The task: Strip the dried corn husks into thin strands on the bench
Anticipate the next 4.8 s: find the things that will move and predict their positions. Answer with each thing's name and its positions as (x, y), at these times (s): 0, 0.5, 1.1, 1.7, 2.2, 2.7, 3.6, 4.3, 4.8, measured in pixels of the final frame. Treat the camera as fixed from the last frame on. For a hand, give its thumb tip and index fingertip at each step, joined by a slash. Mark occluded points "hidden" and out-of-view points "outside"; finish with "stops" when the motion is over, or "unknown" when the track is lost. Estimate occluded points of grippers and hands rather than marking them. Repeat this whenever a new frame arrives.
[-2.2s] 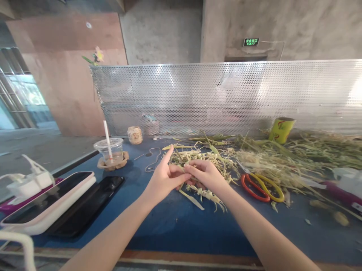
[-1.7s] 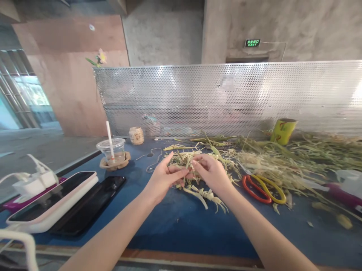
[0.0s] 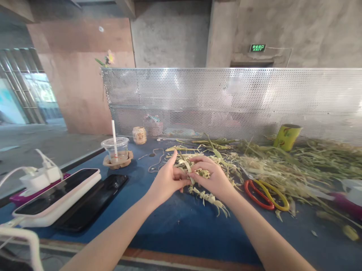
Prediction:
pale green corn husk strands: (189, 172) (190, 169) (191, 176) (189, 172) (186, 185) (190, 182) (187, 174) (189, 173) (189, 172)
left hand: (192, 180)/(174, 149) (194, 182)/(177, 151) (191, 175)/(170, 152) (191, 173)/(177, 153) (200, 186)/(180, 156) (197, 186)/(181, 155) (197, 180)/(184, 161) (191, 176)/(185, 160) (195, 179)/(184, 160)
right hand: (191, 174)/(191, 176) (194, 173)/(195, 177) (198, 179)/(191, 173) (196, 172)/(197, 170) (190, 176)/(198, 189) (196, 170)/(195, 172) (195, 174)/(200, 176) (198, 175)/(202, 183) (198, 178)/(203, 182)

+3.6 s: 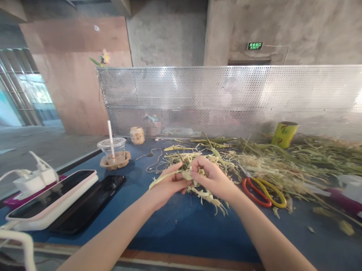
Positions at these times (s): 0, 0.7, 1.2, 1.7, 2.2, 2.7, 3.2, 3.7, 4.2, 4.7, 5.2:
pale green corn husk strands: (184, 174) (186, 173) (186, 171) (187, 172) (188, 172) (188, 174) (188, 172) (190, 172) (190, 171) (186, 183) (186, 175)
left hand: (193, 180)/(181, 161) (188, 176)/(182, 160) (192, 178)/(181, 160) (192, 185)/(181, 161) (192, 187)/(184, 162) (192, 186)/(184, 161) (191, 180)/(179, 157) (189, 181)/(169, 153) (189, 180)/(162, 151) (173, 208)/(158, 170) (177, 186)/(155, 152)
right hand: (191, 173)/(197, 175) (195, 174)/(198, 183) (195, 178)/(200, 181) (196, 178)/(200, 179) (195, 182)/(199, 179) (196, 184)/(196, 178) (189, 186)/(190, 167) (185, 188)/(184, 180) (188, 172)/(190, 170) (195, 163)/(198, 161) (191, 174)/(187, 163)

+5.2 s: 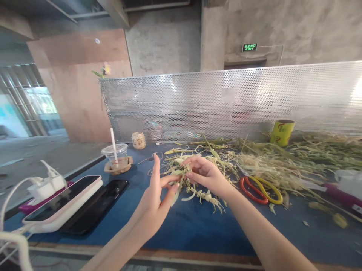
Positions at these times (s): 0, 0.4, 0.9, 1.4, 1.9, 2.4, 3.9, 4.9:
pale green corn husk strands: (183, 176) (181, 164) (185, 172) (184, 169) (179, 173) (180, 173) (186, 170) (180, 179)
left hand: (174, 187)/(154, 156) (181, 165)/(148, 144) (185, 172)/(152, 144) (185, 173)/(154, 147) (182, 168)/(157, 148) (181, 170)/(157, 147) (184, 174)/(161, 147) (180, 170)/(152, 147)
right hand: (187, 174)/(183, 165) (186, 172)/(189, 150) (189, 165)/(190, 149) (188, 167)/(193, 146) (181, 181)/(183, 161) (190, 180)/(186, 165) (192, 159)/(194, 162) (179, 180)/(181, 180)

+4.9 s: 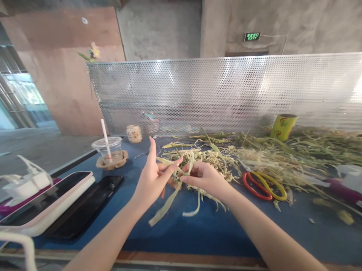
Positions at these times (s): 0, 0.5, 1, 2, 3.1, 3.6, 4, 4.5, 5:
pale green corn husk strands: (181, 176) (182, 170) (186, 168) (187, 167) (182, 167) (180, 173) (181, 173) (178, 173) (177, 175)
left hand: (181, 167)/(149, 140) (173, 159)/(142, 136) (185, 168)/(150, 140) (185, 166)/(163, 148) (185, 170)/(151, 139) (187, 177)/(153, 140) (182, 171)/(148, 142) (181, 169)/(152, 143) (178, 167)/(159, 152)
right hand: (180, 177)/(182, 177) (184, 170)/(188, 173) (188, 161)/(185, 166) (191, 160)/(191, 166) (184, 167)/(186, 172) (186, 164)/(186, 171) (186, 168)/(192, 162) (186, 170)/(188, 164) (190, 168)/(189, 161)

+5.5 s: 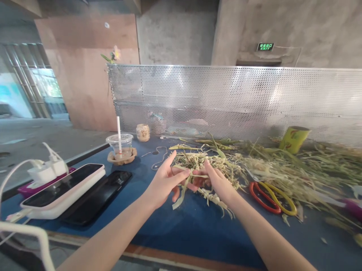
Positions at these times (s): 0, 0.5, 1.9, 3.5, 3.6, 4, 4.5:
pale green corn husk strands: (187, 178) (184, 180) (195, 168) (192, 172) (191, 171) (192, 172) (188, 175)
left hand: (191, 171)/(173, 151) (187, 170)/(174, 155) (187, 171)/(173, 158) (194, 174)/(177, 149) (191, 171)/(176, 149) (191, 172)/(173, 150) (192, 175)/(181, 152)
right hand: (202, 161)/(194, 179) (192, 186)/(185, 190) (200, 173)/(199, 166) (193, 172)/(201, 173) (192, 173)/(198, 179) (196, 171)/(193, 169) (194, 178)/(188, 169)

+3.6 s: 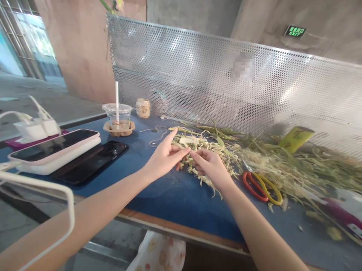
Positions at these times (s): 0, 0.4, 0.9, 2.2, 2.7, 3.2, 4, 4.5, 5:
pale green corn husk strands: (189, 151) (191, 152) (186, 154) (193, 155) (183, 158) (181, 155) (189, 150) (192, 157) (192, 159)
left hand: (190, 150)/(177, 127) (190, 151)/(174, 128) (191, 154)/(181, 131) (193, 156)/(177, 132) (191, 155)/(176, 135) (193, 159)/(178, 141) (188, 153)/(178, 132) (192, 164)/(184, 132) (193, 168)/(184, 132)
right hand: (191, 152)/(195, 160) (195, 151)/(192, 149) (192, 158)/(187, 148) (208, 157)/(197, 151) (193, 171)/(185, 163) (187, 172)/(181, 167) (200, 157)/(206, 161) (195, 162)/(205, 159) (196, 164)/(202, 156)

